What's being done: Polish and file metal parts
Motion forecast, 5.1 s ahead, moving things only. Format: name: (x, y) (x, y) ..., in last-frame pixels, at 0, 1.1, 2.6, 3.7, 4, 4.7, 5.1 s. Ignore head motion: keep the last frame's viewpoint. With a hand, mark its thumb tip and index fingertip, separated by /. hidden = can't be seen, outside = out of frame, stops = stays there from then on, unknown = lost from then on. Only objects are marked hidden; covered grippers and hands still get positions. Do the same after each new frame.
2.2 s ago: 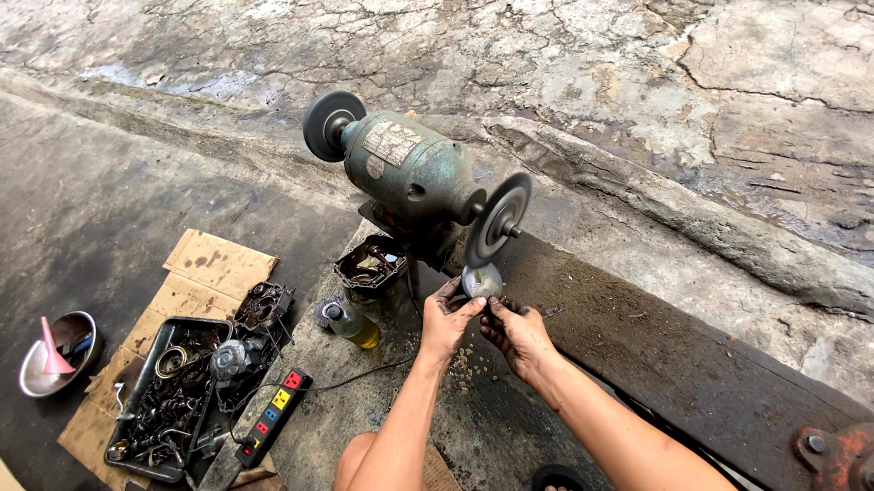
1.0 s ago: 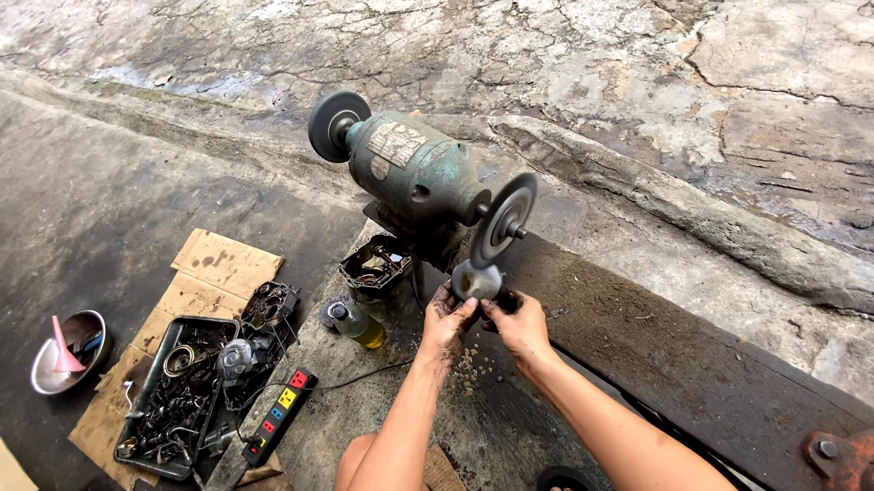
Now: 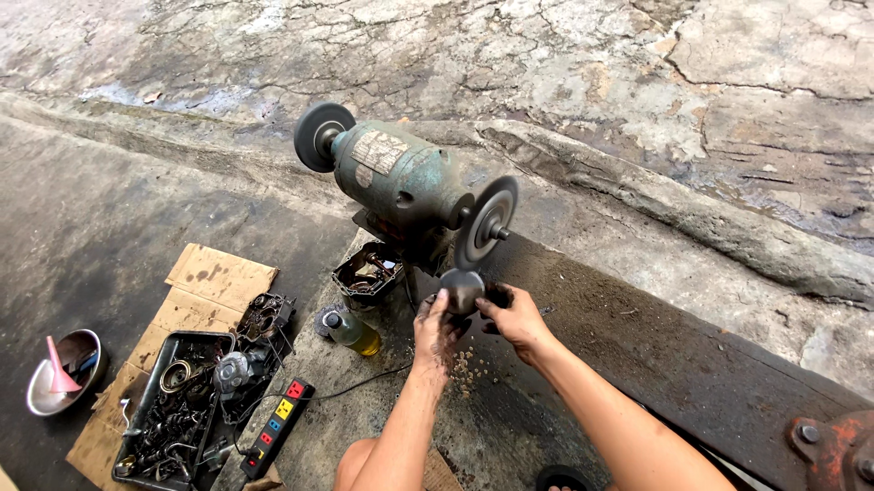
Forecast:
left hand: (445, 292)/(444, 294) (450, 285)/(455, 289) (443, 289)/(445, 286) (446, 289)/(449, 288) (452, 299)/(451, 290) (475, 329)/(462, 286) (441, 284)/(447, 288)
right hand: (475, 300)/(477, 296) (480, 299)/(481, 301) (471, 299)/(474, 301) (482, 309)/(479, 306) (480, 317)/(474, 311) (494, 299)/(492, 296) (473, 311)/(472, 304)

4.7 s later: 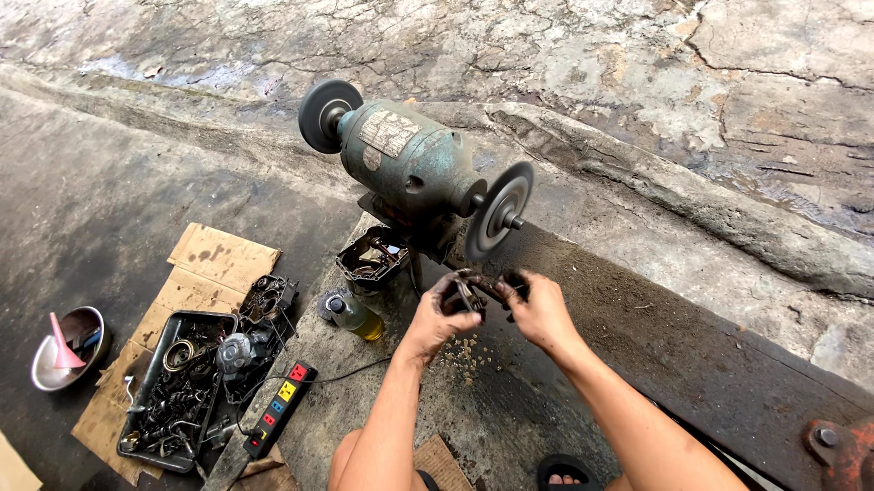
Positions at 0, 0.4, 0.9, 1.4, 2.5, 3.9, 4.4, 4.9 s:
round metal cover: (467, 292) (462, 286) (476, 281) (464, 275) (481, 274) (469, 265) (474, 273) (490, 283)
left hand: (485, 318)/(471, 273) (450, 272)/(456, 276) (467, 277)/(460, 272) (451, 274)/(449, 273) (491, 285)/(480, 269) (470, 272)/(469, 263) (473, 278)/(472, 265) (496, 304)/(486, 274)
right hand: (505, 288)/(502, 285) (483, 300)/(482, 293) (488, 304)/(491, 298) (479, 290)/(482, 286) (494, 287)/(491, 296) (471, 289)/(474, 287) (476, 297)/(475, 297) (494, 295)/(502, 296)

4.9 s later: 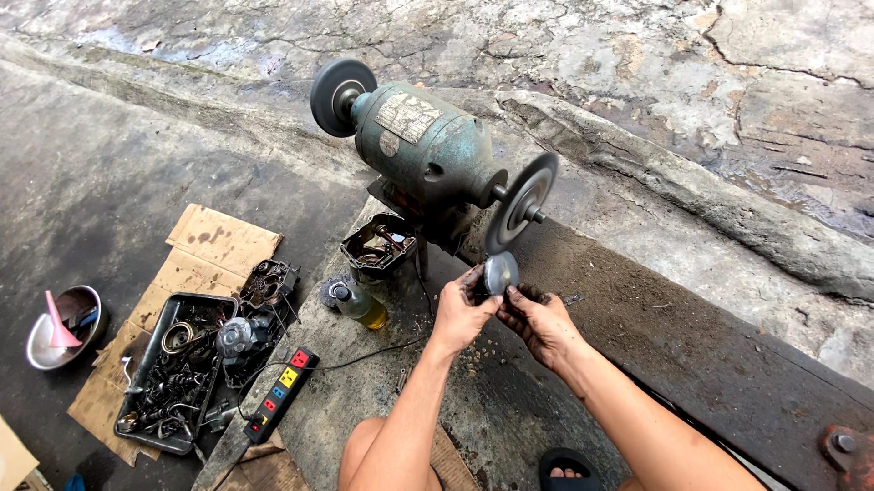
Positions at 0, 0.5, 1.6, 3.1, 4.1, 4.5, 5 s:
round metal cover: (500, 274) (482, 252) (481, 248) (498, 270) (497, 276) (501, 270) (483, 256)
left hand: (506, 296)/(497, 265) (496, 274)/(478, 241) (491, 270)/(477, 238) (510, 283)/(498, 265) (497, 277)/(496, 261) (509, 286)/(503, 265) (487, 273)/(481, 247)
right hand: (504, 286)/(510, 287) (491, 276)/(495, 268) (485, 273)/(489, 264) (509, 282)/(514, 282) (506, 280)/(514, 278) (508, 281)/(507, 280) (488, 275)/(490, 268)

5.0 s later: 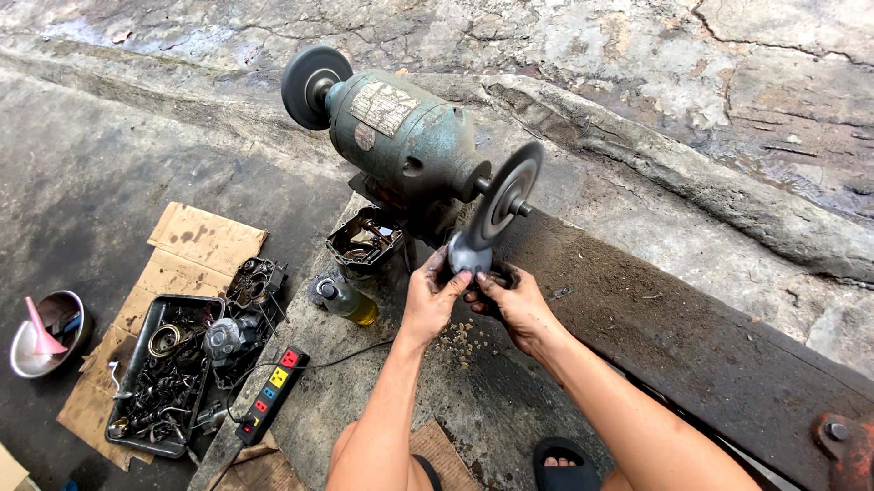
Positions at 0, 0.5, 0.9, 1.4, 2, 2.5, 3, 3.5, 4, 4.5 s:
round metal cover: (470, 254) (473, 258) (482, 268) (490, 267) (484, 266) (424, 277) (341, 443) (294, 427) (314, 426) (207, 461)
left hand: (474, 272)/(468, 245) (474, 274)/(469, 248) (481, 282)/(479, 256) (495, 287)/(484, 255) (483, 285)/(479, 251) (383, 305)/(380, 288) (291, 467)/(289, 483) (254, 479)/(250, 477) (269, 485)/(269, 476) outside/(143, 484)
right hand: (475, 273)/(478, 265) (479, 277)/(487, 269) (486, 288)/(495, 279) (500, 273)/(504, 277) (484, 289)/(492, 281) (456, 348)/(449, 329) (465, 391)/(452, 366) (472, 396)/(457, 368) (477, 394)/(462, 366) (481, 390)/(467, 364)

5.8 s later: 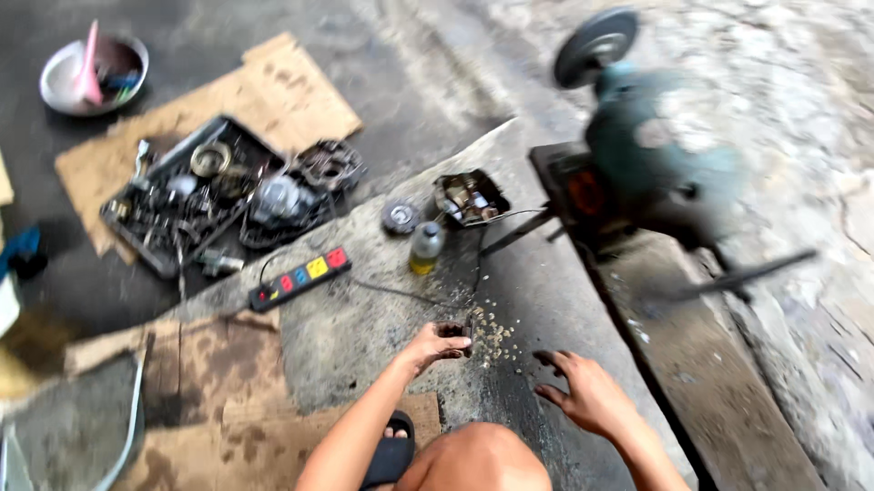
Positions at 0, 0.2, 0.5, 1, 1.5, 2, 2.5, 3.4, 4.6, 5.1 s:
dark finned metal cover: (455, 338) (507, 318) (594, 329) (610, 314) (623, 310) (628, 308) (622, 299) (631, 313) (633, 307) (635, 318)
left hand: (470, 340)/(468, 337) (526, 337)/(511, 313) (605, 339)/(604, 306) (614, 301)/(611, 285) (631, 297)/(633, 288) (650, 292)/(642, 274) (633, 279)/(630, 267) (654, 331)/(647, 308) (678, 325)/(666, 307) (657, 337)/(649, 320)
right hand: (533, 390)/(534, 356) (535, 379)/(552, 326) (624, 365)/(618, 355) (636, 345)/(636, 339) (638, 336)/(640, 330) (654, 334)/(657, 329) (650, 318)/(651, 317) (658, 337)/(648, 331) (654, 312)/(633, 311) (663, 330)/(651, 327)

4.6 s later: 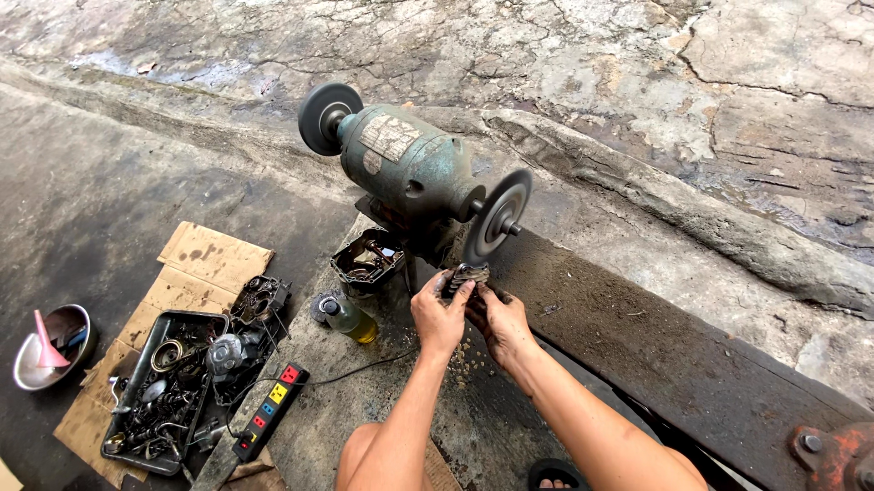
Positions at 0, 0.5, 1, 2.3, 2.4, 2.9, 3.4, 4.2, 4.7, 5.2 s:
left hand: (474, 282)/(461, 273) (471, 300)/(462, 289) (471, 290)/(467, 280) (459, 287)/(456, 276) (458, 286)/(455, 276) (456, 285)/(452, 276) (469, 288)/(457, 273) (469, 297)/(458, 278) (472, 284)/(466, 274) (466, 277)/(458, 270)
right hand: (475, 278)/(475, 282) (479, 290)/(486, 289) (471, 292)/(477, 293) (468, 288)/(472, 297) (466, 286)/(472, 295) (466, 289)/(472, 294) (471, 295)/(478, 295) (475, 299)/(481, 297) (479, 292)/(483, 293) (476, 283)/(479, 285)

